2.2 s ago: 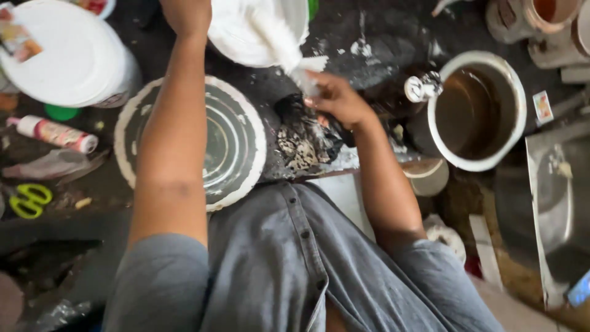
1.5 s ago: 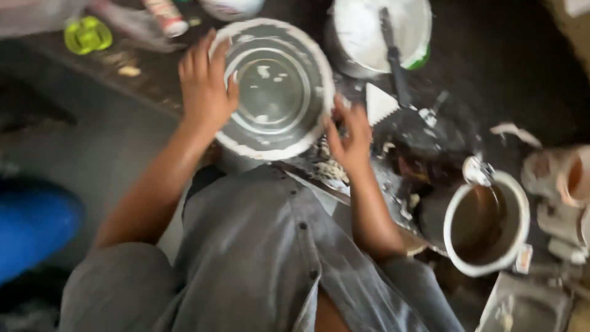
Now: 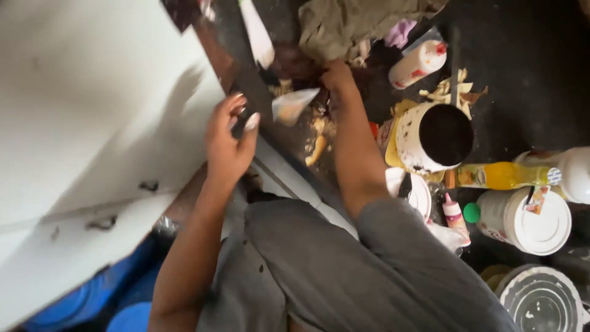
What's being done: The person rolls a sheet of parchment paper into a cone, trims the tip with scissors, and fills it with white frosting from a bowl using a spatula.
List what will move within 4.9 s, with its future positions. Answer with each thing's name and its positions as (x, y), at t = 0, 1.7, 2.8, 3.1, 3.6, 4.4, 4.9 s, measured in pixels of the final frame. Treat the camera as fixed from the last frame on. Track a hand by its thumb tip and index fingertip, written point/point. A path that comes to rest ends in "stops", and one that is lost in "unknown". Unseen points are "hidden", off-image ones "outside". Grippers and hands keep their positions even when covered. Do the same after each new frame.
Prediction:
white parchment paper sheet / piping cone: hidden hidden (385, 36) (441, 120) (389, 173) (342, 199) (318, 187)
left hand: (257, 121)/(240, 100) (302, 152)/(297, 111) (304, 163)/(302, 126) (339, 138)/(316, 76) (358, 211)/(361, 181) (281, 186)/(308, 177) (250, 198)/(272, 179)

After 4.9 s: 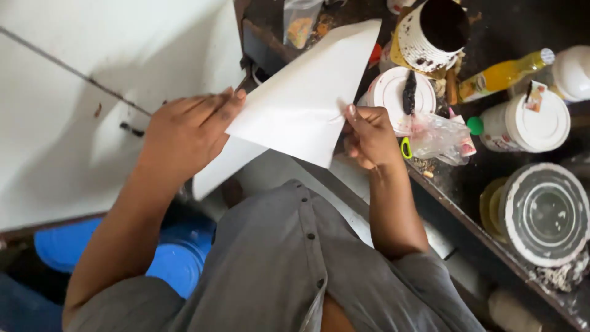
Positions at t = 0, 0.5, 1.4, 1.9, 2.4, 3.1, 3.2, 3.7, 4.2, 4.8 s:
white parchment paper sheet / piping cone: (300, 101) (374, 162) outside outside outside outside outside outside outside outside
left hand: (225, 124)/(242, 96) (272, 150)/(302, 134) outside outside outside outside outside outside outside outside
right hand: (352, 114)/(340, 125) (381, 197)/(395, 168) outside outside outside outside outside outside outside outside

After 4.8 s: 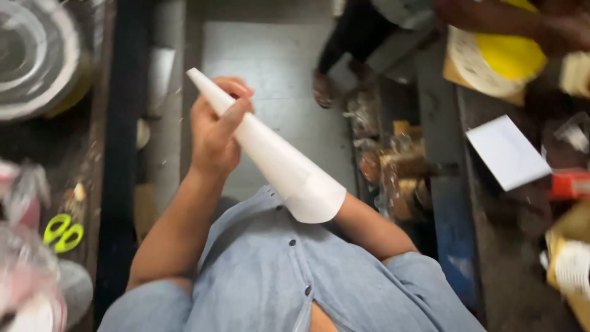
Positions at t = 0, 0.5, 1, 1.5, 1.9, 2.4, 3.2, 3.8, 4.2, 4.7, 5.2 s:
white parchment paper sheet / piping cone: (272, 157) (214, 162) (126, 120) (9, 104) (32, 186) outside outside outside outside outside (375, 279)
left hand: (246, 106)/(235, 93) (155, 101)/(136, 96) (21, 82)/outside outside outside outside outside outside (1, 271)/outside (218, 321)/(215, 312) (359, 256)/(386, 267)
right hand: (274, 180)/(260, 157) (209, 176)/(187, 156) (198, 142)/(167, 137) outside outside (6, 30)/outside (9, 97)/outside outside outside outside (380, 300)/(387, 300)

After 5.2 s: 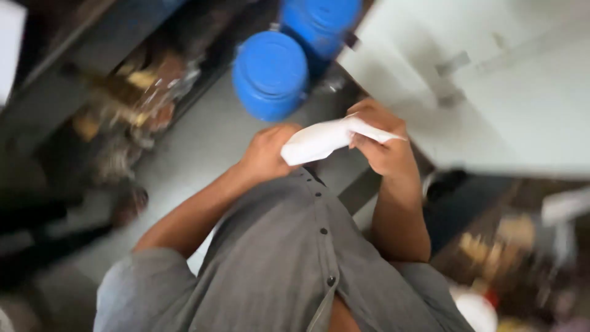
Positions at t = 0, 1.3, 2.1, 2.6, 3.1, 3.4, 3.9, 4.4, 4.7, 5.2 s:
white parchment paper sheet / piping cone: (327, 138) (310, 73) (312, 48) (291, 103) (288, 127) (287, 126) (287, 133) (293, 131) (294, 133) (290, 144)
left hand: (308, 155)/(304, 123) (324, 68)/(283, 60) (315, 44)/(244, 41) (314, 97)/(275, 94) (304, 128)/(268, 123) (300, 124)/(269, 121) (305, 124)/(277, 123) (307, 125)/(281, 121) (306, 125)/(283, 120) (301, 134)/(285, 129)
right hand: (352, 133)/(349, 127) (317, 72)/(304, 66) (315, 39)/(300, 42) (310, 85)/(294, 99) (307, 127)/(282, 128) (300, 127)/(282, 123) (311, 116)/(290, 124) (294, 124)/(290, 119) (302, 126)/(292, 131) (297, 133)/(290, 139)

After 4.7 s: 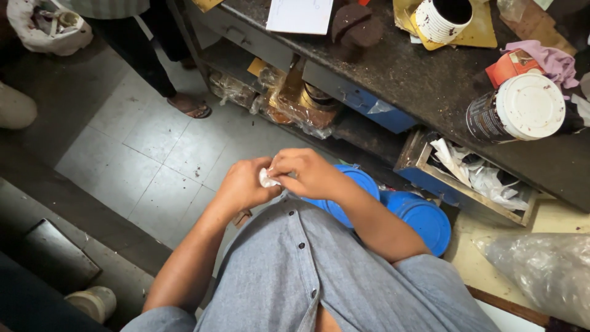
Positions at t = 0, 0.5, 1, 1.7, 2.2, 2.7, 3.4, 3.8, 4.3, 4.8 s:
white parchment paper sheet / piping cone: (268, 178) (257, 180) (249, 150) (260, 155) (257, 162) (239, 174) (216, 181) (212, 180) (216, 171) (231, 165)
left hand: (279, 185)/(274, 167) (270, 184)/(268, 171) (262, 153)/(225, 120) (268, 178)/(268, 156) (265, 182)/(265, 158) (248, 191)/(245, 166) (223, 192)/(220, 164) (191, 166)/(197, 148) (218, 155)/(226, 152) (244, 165)/(238, 149)
right hand: (276, 180)/(269, 173) (269, 181)/(261, 176) (244, 165)/(242, 127) (259, 147)/(254, 121) (254, 158)/(252, 114) (227, 166)/(220, 124) (207, 181)/(194, 179) (202, 186)/(187, 181) (216, 150)/(218, 127) (241, 136)/(240, 140)

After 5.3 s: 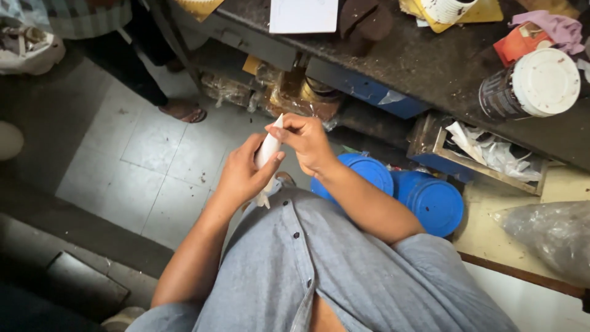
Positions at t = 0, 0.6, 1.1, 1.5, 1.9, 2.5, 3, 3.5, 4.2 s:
white parchment paper sheet / piping cone: (268, 155) (266, 156) (247, 143) (292, 142) (299, 127) (312, 104) (309, 101) (306, 99) (302, 98)
left hand: (282, 156)/(270, 138) (281, 159)/(267, 148) (250, 125)/(252, 123) (281, 109)/(298, 116) (295, 100)/(309, 105) (326, 110)/(315, 100) (325, 106)/(307, 102) (322, 105)/(306, 96) (318, 101)/(304, 91)
right hand: (273, 131)/(271, 135) (272, 139)/(268, 136) (279, 156)/(276, 115) (290, 153)/(288, 141) (301, 145)/(293, 123) (320, 73)/(313, 78) (313, 76)/(309, 78) (310, 78)/(309, 85) (304, 76)/(307, 81)

